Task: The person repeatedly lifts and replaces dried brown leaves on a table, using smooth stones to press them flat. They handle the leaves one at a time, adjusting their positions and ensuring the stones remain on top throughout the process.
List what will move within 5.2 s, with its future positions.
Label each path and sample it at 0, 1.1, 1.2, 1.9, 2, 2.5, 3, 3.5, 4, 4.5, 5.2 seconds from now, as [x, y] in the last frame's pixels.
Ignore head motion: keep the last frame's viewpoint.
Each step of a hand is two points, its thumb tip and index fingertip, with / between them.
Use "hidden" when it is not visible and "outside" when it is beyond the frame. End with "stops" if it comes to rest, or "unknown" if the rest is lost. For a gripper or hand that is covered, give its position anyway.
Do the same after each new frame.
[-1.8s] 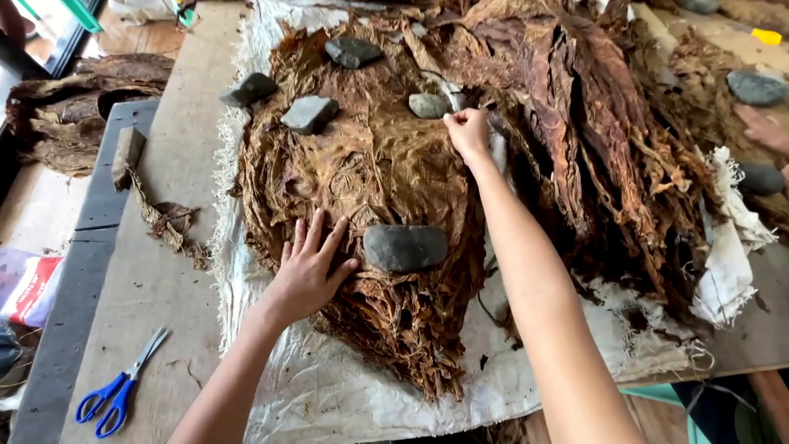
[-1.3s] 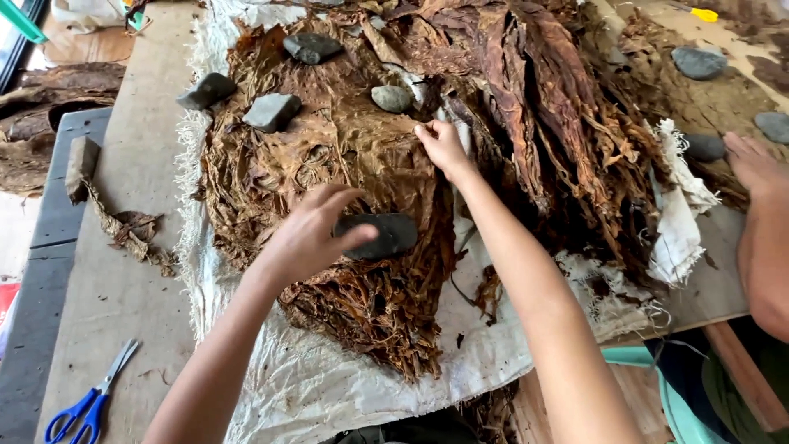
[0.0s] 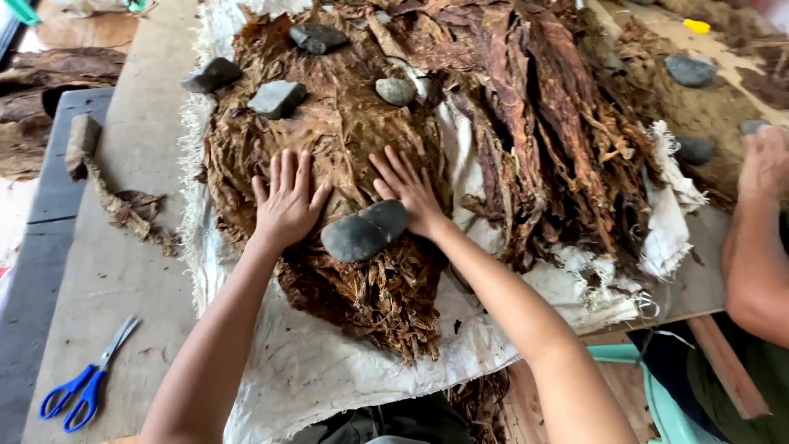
large dried brown leaf: [518, 99] [521, 65] [475, 29] [344, 140] [342, 134] [328, 142] [353, 137] [352, 127] [351, 135] [351, 127] [356, 122]
left hand: [332, 182]/[309, 153] [331, 188]/[302, 162] [331, 189]/[302, 163] [334, 128]/[333, 144] [328, 130]/[332, 139] [311, 139]/[312, 134] [323, 160]/[327, 123] [343, 166]/[357, 137] [330, 175]/[317, 161] [311, 184]/[326, 171] [318, 178]/[331, 170]
right hand: [374, 183]/[369, 153] [513, 38]/[513, 31] [456, 19]/outside [340, 146]/[344, 142] [349, 141]/[354, 136] [348, 141]/[363, 166] [374, 148]/[383, 118] [360, 141]/[367, 129] [403, 161]/[395, 149] [413, 135]/[406, 125] [391, 147]/[406, 117]

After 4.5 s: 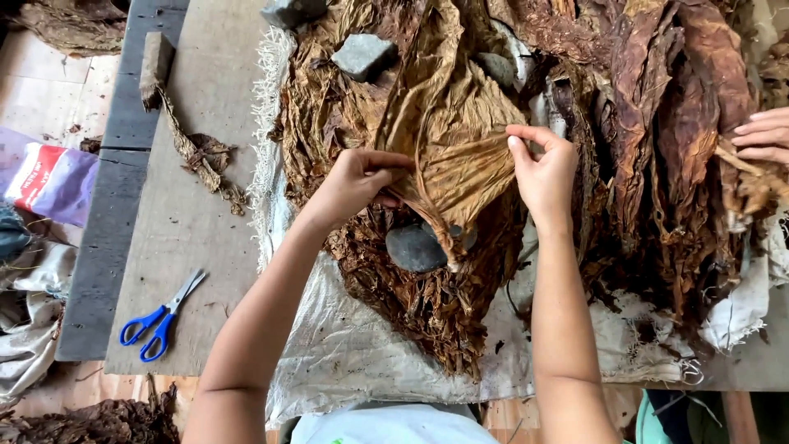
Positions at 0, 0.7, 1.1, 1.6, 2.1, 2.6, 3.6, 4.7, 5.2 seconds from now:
large smooth dark gray stone: [428, 244] [428, 244] [428, 244] [455, 209] [473, 195] [430, 246] stops
large dried brown leaf: [446, 123] [455, 121] [437, 116] [439, 111] [441, 128] [440, 133] [473, 75] [402, 97] [399, 85]
left hand: [390, 179]/[408, 165] [400, 177]/[414, 168] [400, 164]/[378, 112] [410, 176]/[368, 95] [425, 221]/[410, 169] [388, 261]/[397, 212] [429, 65]/[428, 57] [392, 58]/[384, 71] [344, 69]/[377, 37]
right hand: [510, 145]/[506, 133] [484, 157]/[508, 122] [444, 228]/[460, 185] [449, 244]/[444, 198] [469, 239]/[473, 173] [428, 284]/[436, 227] [521, 65]/[540, 39] [411, 120]/[405, 88] [413, 95]/[424, 38]

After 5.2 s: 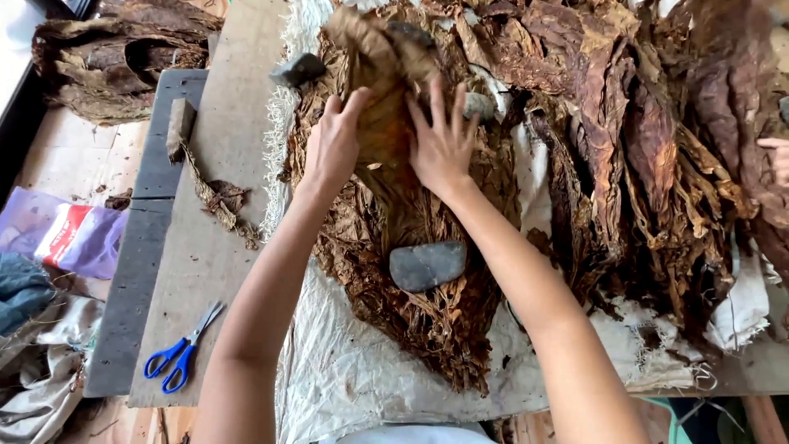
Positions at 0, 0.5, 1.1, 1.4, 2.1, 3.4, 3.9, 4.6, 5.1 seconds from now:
angular light gray stone: [353, 106] [353, 106] [353, 106] [353, 106] [353, 106] [344, 102] [341, 76] [351, 153] [356, 157]
large dried brown leaf: [388, 130] [424, 98] [435, 99] [407, 109] [388, 129] [398, 157] [387, 139] [379, 159] [399, 147]
left hand: [340, 120]/[367, 92] outside/[453, 23] outside/[352, 11] [393, 106]/[398, 116] [349, 144]/[368, 139] [376, 166]/[387, 143] [348, 176]/[346, 133] [351, 185]/[340, 128] [343, 176]/[338, 121]
right hand: [403, 137]/[407, 89] outside outside [413, 37]/[411, 1] [415, 138]/[413, 108] [350, 130]/[373, 96] [347, 106]/[358, 51] [356, 189]/[346, 136] [422, 108]/[443, 101]

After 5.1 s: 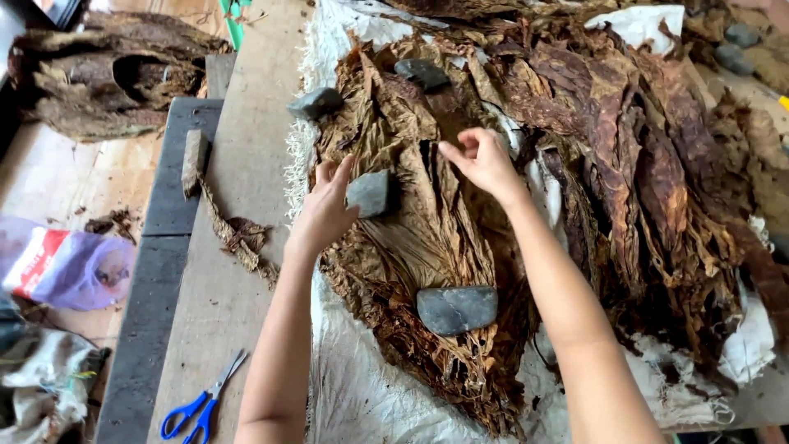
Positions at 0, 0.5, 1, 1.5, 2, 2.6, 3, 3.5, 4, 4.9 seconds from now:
small oval greenish stone: [487, 144] [487, 144] [487, 144] [487, 144] [487, 144] [486, 146] [533, 125] [522, 245] stops
large dried brown leaf: [413, 185] [438, 181] [447, 185] [454, 190] [452, 193] [451, 205] [470, 202] [442, 191] [436, 186] [431, 209]
left hand: [360, 216]/[356, 161] [489, 239]/[471, 199] [501, 258]/[463, 197] [513, 265]/[471, 201] [511, 303]/[528, 273] [484, 168]/[477, 144] [527, 158]/[522, 118] [502, 275]/[525, 235] [517, 250]/[531, 228] [358, 125]/[354, 116]
right hand: [438, 149]/[457, 142] [504, 168]/[516, 172] [536, 209]/[537, 205] [509, 216]/[520, 187] [530, 224]/[528, 211] [520, 231]/[521, 213] [531, 240]/[529, 204] [523, 243]/[521, 207] [546, 239]/[527, 218] [500, 120]/[495, 110]

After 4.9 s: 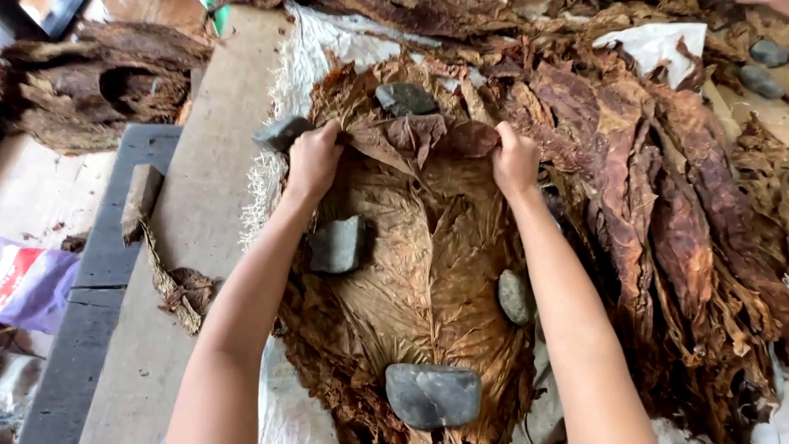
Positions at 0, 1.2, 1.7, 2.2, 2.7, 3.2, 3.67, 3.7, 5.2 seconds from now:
rough dark gray stone: [406, 99] [406, 99] [406, 99] [406, 99] [406, 99] [406, 99] [386, 41] [374, 31] [376, 42]
large dried brown leaf: [419, 241] [425, 242] [418, 223] [420, 216] [419, 204] [427, 260] [423, 245] [424, 242] [431, 202]
left hand: [341, 147]/[336, 137] [380, 142]/[392, 112] [403, 97]/[375, 74] [386, 61]/[369, 59] [387, 13]/[396, 10] [409, 65]/[408, 63] [419, 51]/[387, 44] [412, 36]/[378, 32] [413, 109]/outside
right hand: [498, 144]/[493, 134] [457, 149]/[446, 124] [419, 77]/[424, 74] [410, 48]/[426, 46] [429, 10]/[435, 41] [386, 180]/[383, 171] [401, 154]/[395, 156] [400, 151]/[395, 153] outside

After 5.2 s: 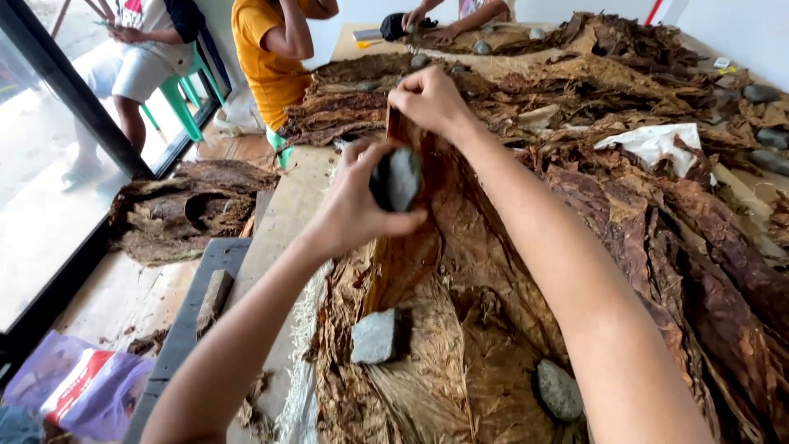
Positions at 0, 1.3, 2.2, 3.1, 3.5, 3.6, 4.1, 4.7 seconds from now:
small oval greenish stone: [558, 390] [558, 390] [558, 390] [563, 393] [555, 328] [552, 322] [543, 323] [543, 323]
rough dark gray stone: [396, 179] [415, 180] [397, 194] stops
large dried brown leaf: [450, 290] [444, 313] [450, 316] [427, 306] [424, 311] [426, 308] [439, 318] [439, 318]
left hand: [424, 219]/[400, 150] [424, 201]/[405, 161] [483, 239]/[469, 218] [550, 417]/[558, 369] [543, 363]/[538, 307] [551, 357]/[536, 299] [433, 244]/[429, 224] [422, 241]/[401, 218]
right hand: [391, 102]/[410, 116] [466, 207]/[476, 224] [472, 216]/[475, 227] [515, 264]/[517, 272] [512, 269]/[513, 273] [513, 264]/[514, 266] [451, 247]/[454, 229] [445, 231]/[464, 219]

